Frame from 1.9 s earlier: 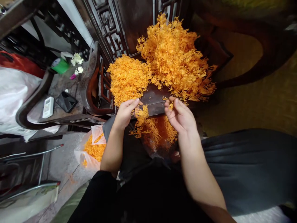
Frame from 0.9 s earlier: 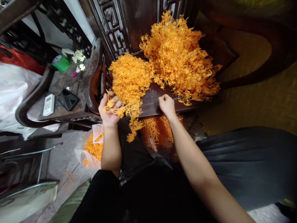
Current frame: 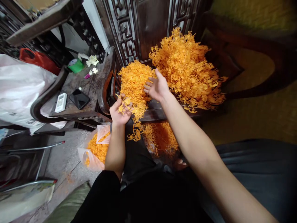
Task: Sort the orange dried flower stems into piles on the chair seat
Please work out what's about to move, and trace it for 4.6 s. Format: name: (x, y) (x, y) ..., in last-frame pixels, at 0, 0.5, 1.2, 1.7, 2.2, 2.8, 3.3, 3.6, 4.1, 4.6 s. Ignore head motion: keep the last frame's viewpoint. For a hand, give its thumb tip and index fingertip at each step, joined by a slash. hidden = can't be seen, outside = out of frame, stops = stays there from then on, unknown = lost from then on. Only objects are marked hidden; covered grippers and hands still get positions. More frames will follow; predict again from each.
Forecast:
orange dried flower stem: (135, 116) (156, 120) (158, 113) (160, 111) (158, 128) (152, 124) (169, 122) (155, 126) (166, 135) (162, 121)
left hand: (121, 97)/(124, 97) (157, 114)/(151, 113) (145, 98)/(139, 100) (153, 104)/(147, 104) (159, 106)/(155, 106) (139, 93)/(135, 97) (147, 97)/(141, 99) (150, 96)/(144, 103) (160, 112)/(163, 102) (162, 114)/(157, 113)
right hand: (155, 68)/(146, 76) (176, 94)/(174, 101) (173, 120)/(175, 120) (160, 113)/(158, 108) (156, 115)/(155, 115) (160, 123)/(162, 127) (190, 114)/(185, 113) (178, 113)/(171, 123) (164, 121)/(163, 124) (161, 120)/(160, 120)

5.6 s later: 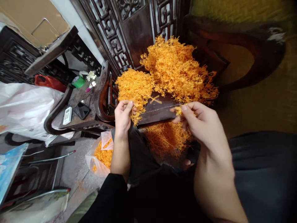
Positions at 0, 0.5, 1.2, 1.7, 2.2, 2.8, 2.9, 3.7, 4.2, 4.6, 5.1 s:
orange dried flower stem: (137, 113) (140, 113) (144, 113) (145, 110) (146, 113) (143, 115) (143, 115) (146, 114) (143, 113) (139, 112) (135, 114)
left hand: (131, 102)/(128, 104) (136, 105)/(131, 104) (140, 109)/(134, 105) (139, 113)/(134, 107) (138, 110)/(137, 109) (130, 107)/(132, 106) (129, 107)/(132, 105) (129, 102)/(131, 111) (130, 104)/(127, 113) (119, 100)/(120, 110) (116, 103)/(117, 112)
right hand: (181, 107)/(179, 114) (169, 109)/(164, 105) (155, 109)/(153, 113) (146, 114)/(145, 116) (155, 111)/(156, 113) (145, 125)/(143, 125) (143, 125)/(142, 129) (145, 117)/(145, 120) (163, 108)/(165, 111) (152, 116)/(150, 114) (140, 132)/(141, 140)

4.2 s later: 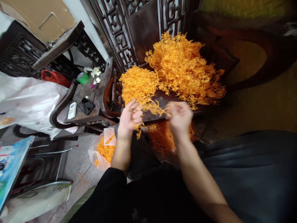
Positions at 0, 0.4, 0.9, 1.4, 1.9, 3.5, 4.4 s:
orange dried flower stem: (148, 110) (143, 108) (139, 110) (147, 110) (148, 114) hidden hidden
orange dried flower stem: hidden hidden hidden hidden hidden (196, 160) (171, 112)
left hand: (134, 100)/(131, 109) (124, 96)/(125, 106) (120, 99)/(121, 107) (126, 98)/(129, 108) (125, 97)/(135, 104) (181, 193)/(162, 167) (181, 144)/(166, 139)
right hand: (168, 105)/(170, 108) (157, 112)/(154, 111) (144, 128)/(144, 135) (142, 123)/(137, 120) (145, 117)/(146, 105) (152, 88)/(145, 92) (164, 114)/(161, 110)

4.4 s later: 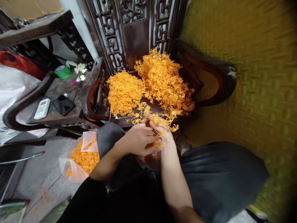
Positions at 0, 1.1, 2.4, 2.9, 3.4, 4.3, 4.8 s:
orange dried flower stem: (155, 120) (146, 116) (145, 123) (142, 126) (155, 120) (146, 119) (148, 120)
left hand: (162, 150)/(150, 145) (138, 109)/(134, 111) (140, 111)/(131, 112) (137, 110)/(129, 109) (155, 118)/(154, 121) (143, 112)/(138, 115) (145, 115)/(144, 118)
right hand: (149, 121)/(146, 117) (148, 121)/(154, 111) (143, 122)/(142, 122) (147, 126)/(143, 125) (150, 121)/(154, 115) (148, 120)/(152, 115) (153, 117)/(155, 113)

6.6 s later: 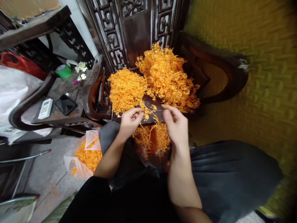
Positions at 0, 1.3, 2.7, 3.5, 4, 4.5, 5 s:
orange dried flower stem: (147, 115) (143, 118) (141, 116) (144, 116) (130, 122) (132, 121) (133, 119)
left hand: (144, 114)/(144, 112) (140, 115)/(142, 116) (143, 113)/(143, 115) (143, 111)/(139, 125) (119, 99)/(123, 103) (116, 98)/(122, 101) (120, 100)/(125, 99)

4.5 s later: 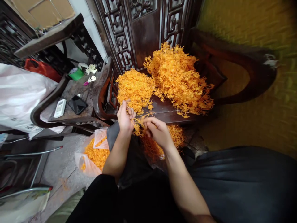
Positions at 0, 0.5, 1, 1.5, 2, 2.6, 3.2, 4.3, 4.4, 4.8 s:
orange dried flower stem: (140, 121) (141, 119) (150, 116) (145, 117) (151, 118) (142, 114) (134, 112) (125, 112) (126, 113) (115, 112)
left hand: (124, 99)/(130, 101) (128, 100)/(133, 99) (157, 121)/(154, 118) (150, 112)/(148, 110) (159, 124)/(155, 113) (148, 113)/(143, 108) (149, 111)/(143, 109) (143, 106)/(138, 105) (145, 107)/(140, 106) (133, 103)/(128, 105)
right hand: (147, 122)/(143, 123) (141, 124)/(142, 129) (153, 117)/(149, 121) (164, 118)/(161, 109) (159, 116)/(156, 117) (185, 112)/(182, 110) (159, 117)/(155, 110) (155, 117)/(151, 115) (152, 116)/(149, 116) (146, 129)/(151, 135)

